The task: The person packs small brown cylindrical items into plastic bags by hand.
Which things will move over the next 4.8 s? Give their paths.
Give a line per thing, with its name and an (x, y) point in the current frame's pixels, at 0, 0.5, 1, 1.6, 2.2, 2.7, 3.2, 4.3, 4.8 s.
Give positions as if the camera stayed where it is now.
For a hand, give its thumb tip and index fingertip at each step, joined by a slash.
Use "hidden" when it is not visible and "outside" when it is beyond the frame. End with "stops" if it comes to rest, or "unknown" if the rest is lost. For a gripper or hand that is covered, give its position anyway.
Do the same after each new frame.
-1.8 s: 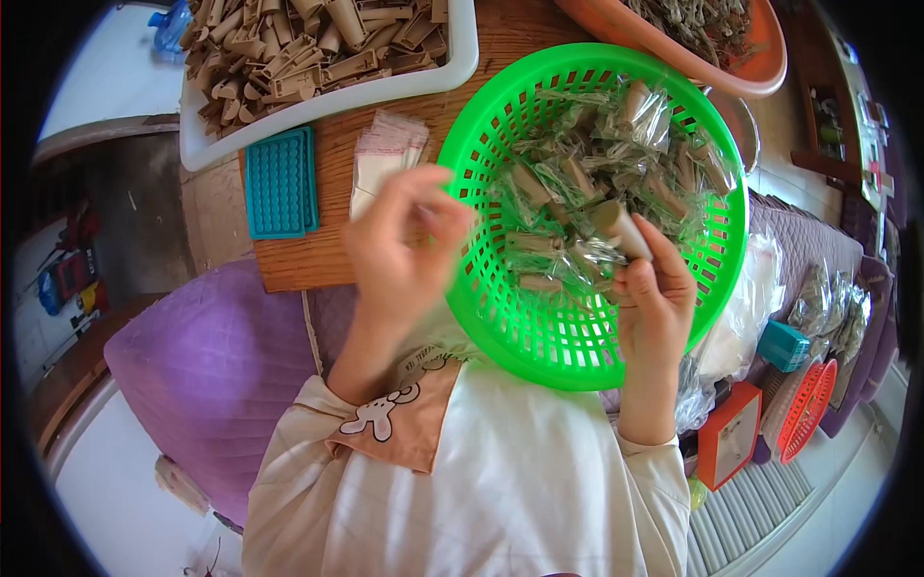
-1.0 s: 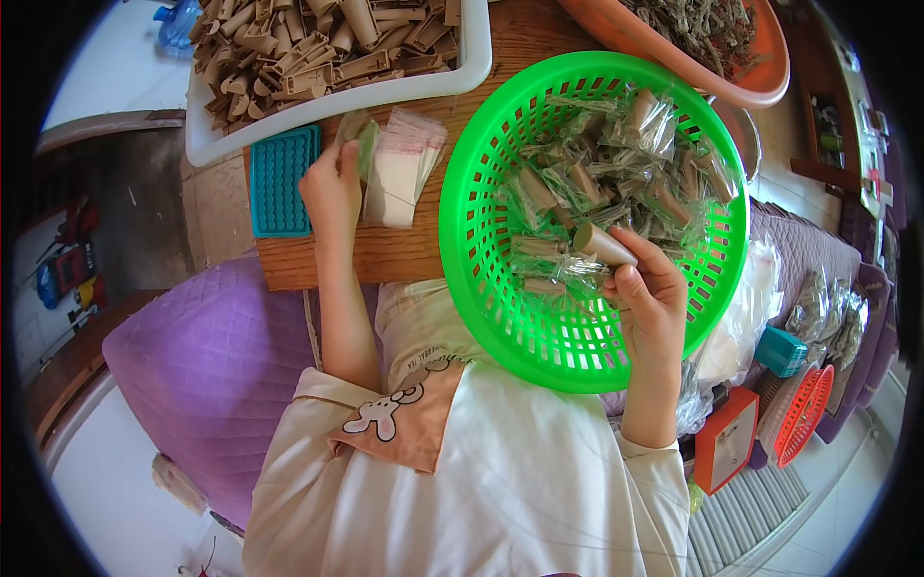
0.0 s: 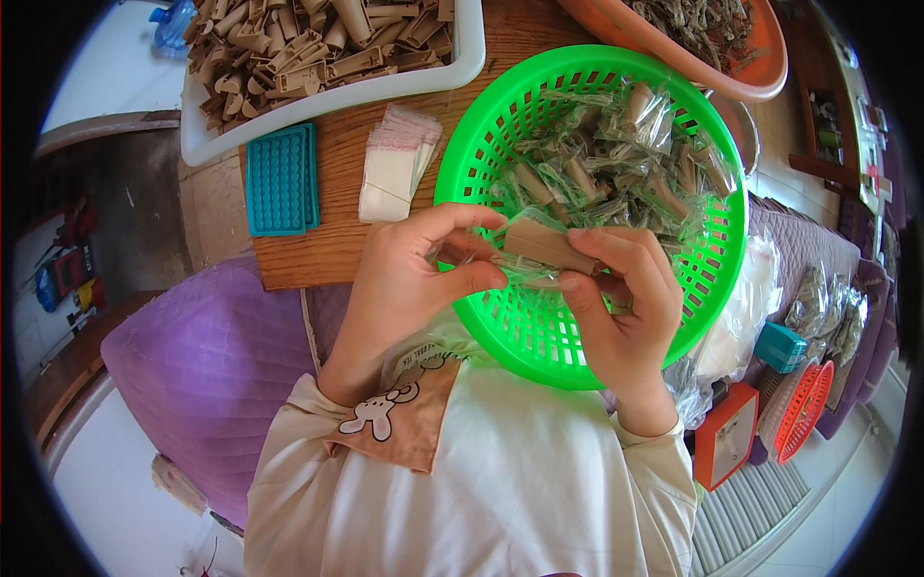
brown cylindrical piece: (552, 247) (540, 252) (518, 271) (521, 276) (537, 309) (536, 280) (571, 302) (680, 260) hidden
small clear plastic bag: (498, 251) (519, 256) (537, 275) (540, 262) (541, 299) (539, 271) (583, 303) (685, 263) hidden
left hand: (500, 274)/(498, 222) (525, 279)/(521, 230) (526, 268)/(533, 209) (534, 256)/(533, 205) (533, 266)/(540, 242) (425, 145)/(425, 139) (551, 258)/(539, 246) (171, 135)/(168, 143) (127, 197)/(140, 200)
right hand: (565, 275)/(579, 238) (566, 258)/(562, 226) (535, 282)/(543, 238) (544, 280)/(570, 212) (543, 267)/(524, 245) (553, 286)/(542, 250) (634, 283)/(593, 246) (745, 256)/(718, 267) (624, 301)/(620, 291)

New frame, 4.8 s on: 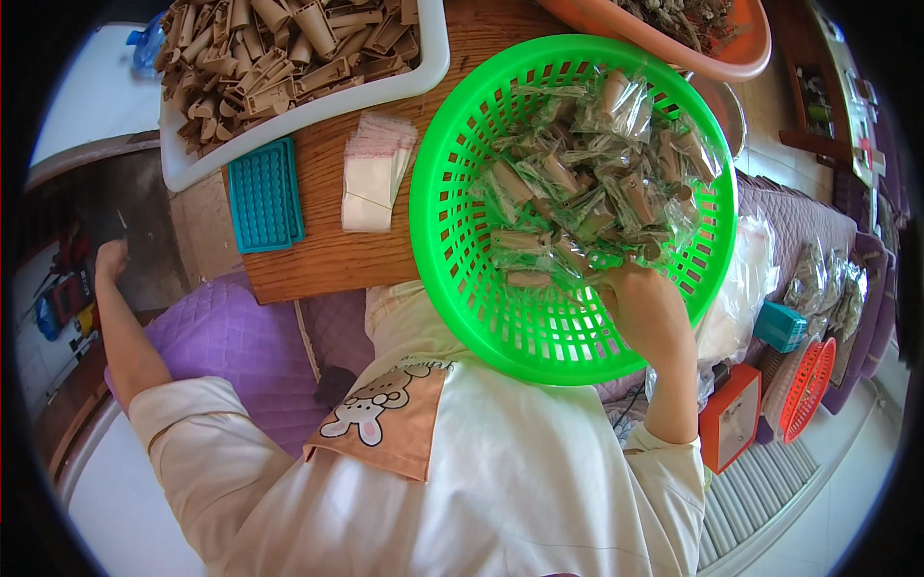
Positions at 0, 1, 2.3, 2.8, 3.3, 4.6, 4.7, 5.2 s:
brown cylindrical piece: hidden (665, 303) (530, 297) (512, 340) (473, 287) (574, 275) (571, 279) (596, 268)
small clear plastic bag: hidden hidden hidden hidden hidden (348, 156) (337, 146) (385, 209)
small packet of screws: hidden hidden (513, 222) (527, 250) (537, 285) (526, 263) (523, 270) (553, 262)
left hand: (116, 225)/(129, 227) (52, 191)/(48, 194) (532, 332)/(462, 302) (504, 378)/(460, 323) (432, 288)/(431, 291) (359, 168)/(348, 181) (350, 165)/(341, 178) (387, 239)/(373, 208)
right hand: (615, 292)/(609, 283) (675, 331)/(637, 289) (570, 292)/(533, 271) (564, 271)/(536, 240) (555, 296)/(544, 288) (559, 271)/(547, 251) (555, 272)/(543, 253) (588, 265)/(582, 241)

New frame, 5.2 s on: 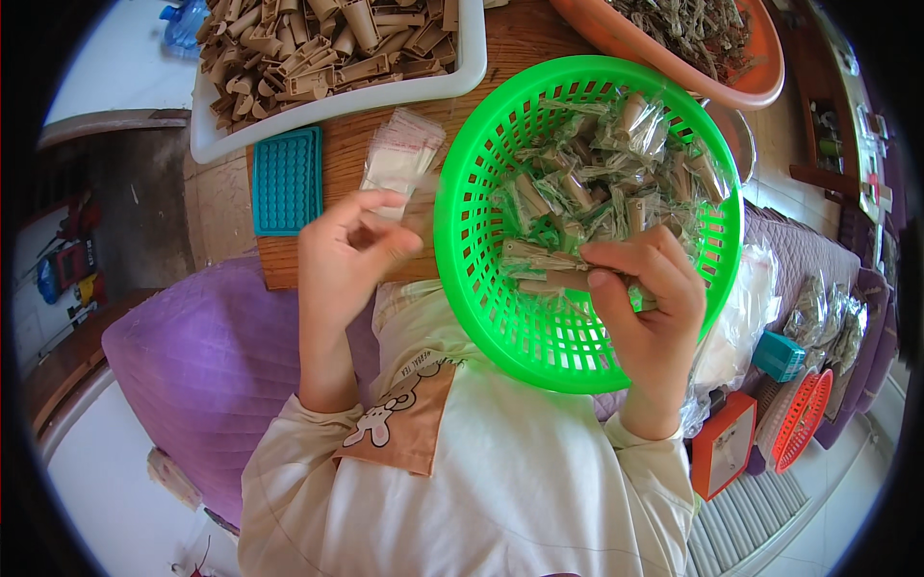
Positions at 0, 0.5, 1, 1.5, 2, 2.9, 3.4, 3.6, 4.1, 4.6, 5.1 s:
brown cylindrical piece: (606, 271) (557, 273) (565, 266) (583, 265) (553, 274) (532, 281) (536, 291) (573, 290) (601, 301) (604, 306) (607, 310)
small clear plastic bag: (409, 202) (516, 271) (524, 275) (531, 281) (521, 286) (540, 277) (560, 261) (580, 264) (615, 269) (568, 284) (606, 302)
small packet of screws: (566, 263) (554, 261) (539, 259) (549, 258) (523, 273) hidden hidden hidden hidden hidden hidden
left hand: (407, 231)/(397, 200) (490, 310)/(492, 262) (502, 316)/(505, 266) (503, 324)/(509, 267) (513, 319)/(518, 257) (544, 273)/(547, 208) (567, 274)/(567, 206) (595, 280)/(588, 211) (599, 288)/(602, 247) (551, 225)/(561, 217) (591, 274)/(579, 266)
right hand: (598, 268)/(595, 244) (572, 252)/(575, 245) (576, 234)/(577, 224) (589, 236)/(596, 231) (564, 269)/(559, 251) (551, 260)/(547, 222) (551, 302)/(562, 251) (578, 299)/(603, 238) (618, 281)/(585, 252) (587, 277)/(580, 255) (633, 287)/(625, 271)

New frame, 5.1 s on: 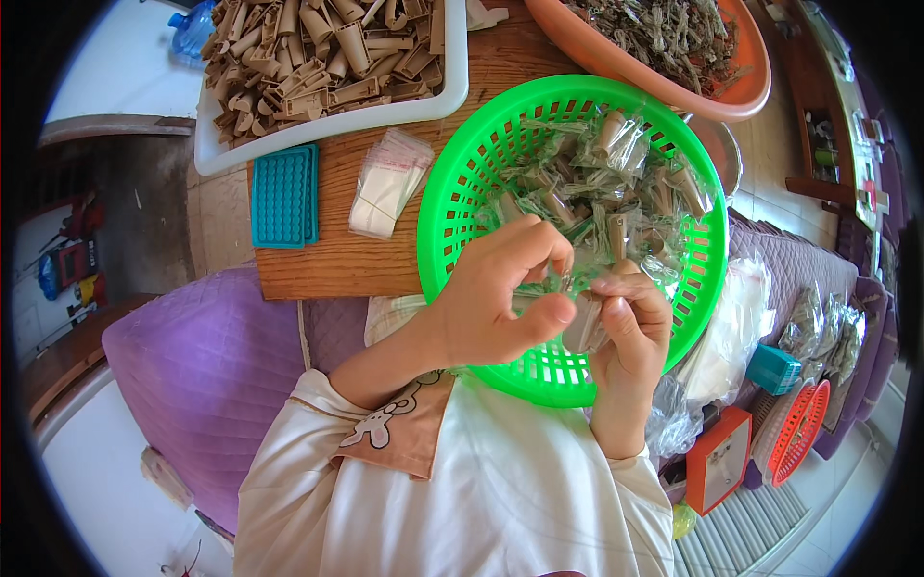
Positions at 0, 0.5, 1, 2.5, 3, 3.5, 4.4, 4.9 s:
brown cylindrical piece: (582, 323) (554, 364) hidden hidden hidden hidden hidden hidden
small clear plastic bag: (580, 314) (555, 361) hidden hidden hidden hidden hidden hidden
brown cylindrical piece: hidden hidden hidden (586, 222) (568, 224) (597, 226) (556, 278) (549, 298)
small clear plastic bag: hidden hidden hidden (532, 343) (566, 301) (525, 268) (512, 281) (544, 305)
left hand: (565, 288)/(554, 280) (527, 313)/(542, 313) (361, 180)/(340, 164) (526, 356)/(539, 291) (580, 315)/(578, 297) (530, 269)/(524, 232) (530, 302)/(527, 241) (547, 327)/(555, 281)
right hand: (608, 300)/(600, 285) (613, 304)/(596, 337) (640, 270)/(635, 238) (590, 246)/(580, 224) (584, 259)/(588, 213) (600, 262)/(616, 220) (588, 292)/(583, 261) (576, 294)/(562, 266)

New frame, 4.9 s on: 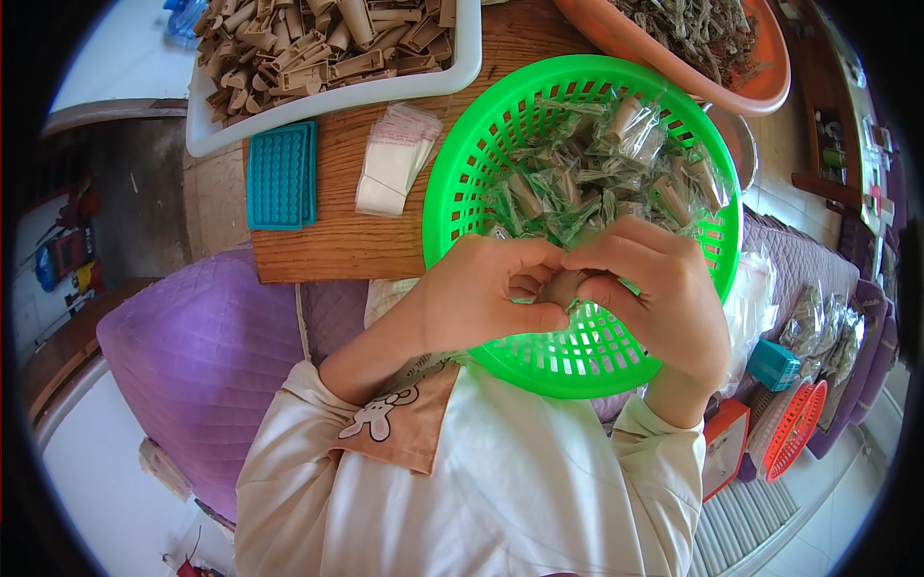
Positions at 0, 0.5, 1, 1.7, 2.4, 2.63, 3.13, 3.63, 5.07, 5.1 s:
brown cylindrical piece: (562, 288) (530, 298) (529, 301) (570, 269) (550, 265) (543, 264) (559, 298) (648, 306) hidden hidden
small clear plastic bag: (556, 296) (550, 285) (545, 279) (585, 251) (537, 273) (546, 264) (576, 293) (652, 309) hidden hidden
left hand: (558, 318)/(567, 269) (552, 279)/(554, 212) (553, 282)/(545, 195) (520, 222)/(511, 187) (520, 207)/(518, 197) (436, 138)/(445, 142) (552, 251)/(535, 250) (506, 237)/(489, 235) (361, 146)/(353, 150) (359, 145)/(352, 148)
right hand: (590, 285)/(578, 255) (564, 324)/(553, 262) (570, 298)/(569, 257) (598, 253)/(586, 246) (547, 270)/(542, 245) (561, 271)/(559, 245) (603, 263)/(586, 244) (711, 275)/(689, 302) (723, 244)/(659, 208) (720, 240)/(658, 206)

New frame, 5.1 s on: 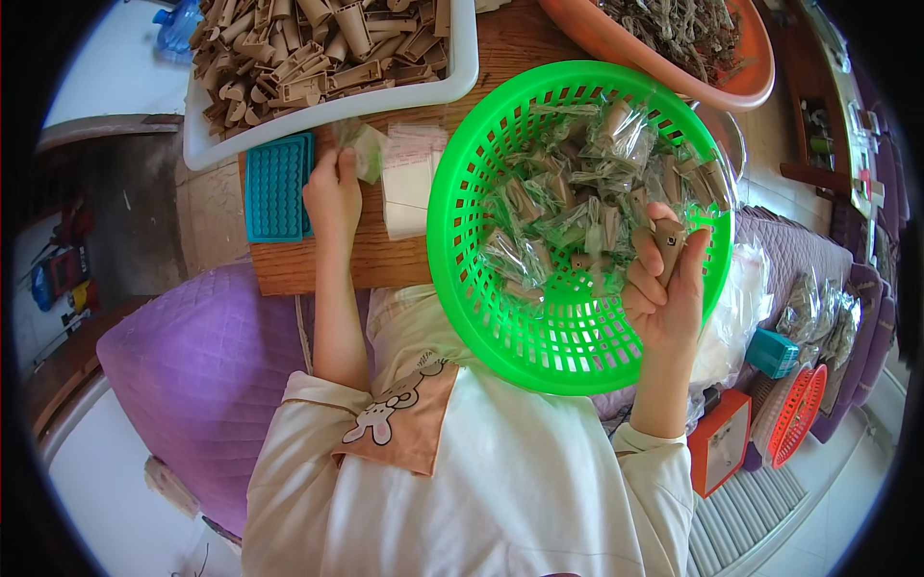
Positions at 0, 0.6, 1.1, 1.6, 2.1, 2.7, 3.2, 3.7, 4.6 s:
brown cylindrical piece: (667, 250) (614, 279) (637, 273) (611, 306) (643, 325) (610, 313) (591, 324) (593, 333) (590, 308)
small clear plastic bag: (360, 149) (535, 303) (556, 332) (594, 313) (584, 305) (565, 308) (572, 324) (573, 336) (594, 299)
left hand: (355, 156)/(348, 160) (520, 302)/(539, 262) (547, 316)/(541, 304) (568, 320)/(569, 287) (564, 328)/(570, 274) (566, 331)/(577, 277) (563, 347)/(571, 305) (579, 362)/(577, 322) (596, 320)/(593, 283)
right hand: (712, 233)/(652, 203) (654, 243)/(587, 222) (620, 280)/(649, 235) (611, 321)/(631, 270) (650, 351)/(675, 310) (605, 326)/(630, 299) (594, 328)/(606, 305) (583, 352)/(596, 318) (596, 317)/(594, 269)

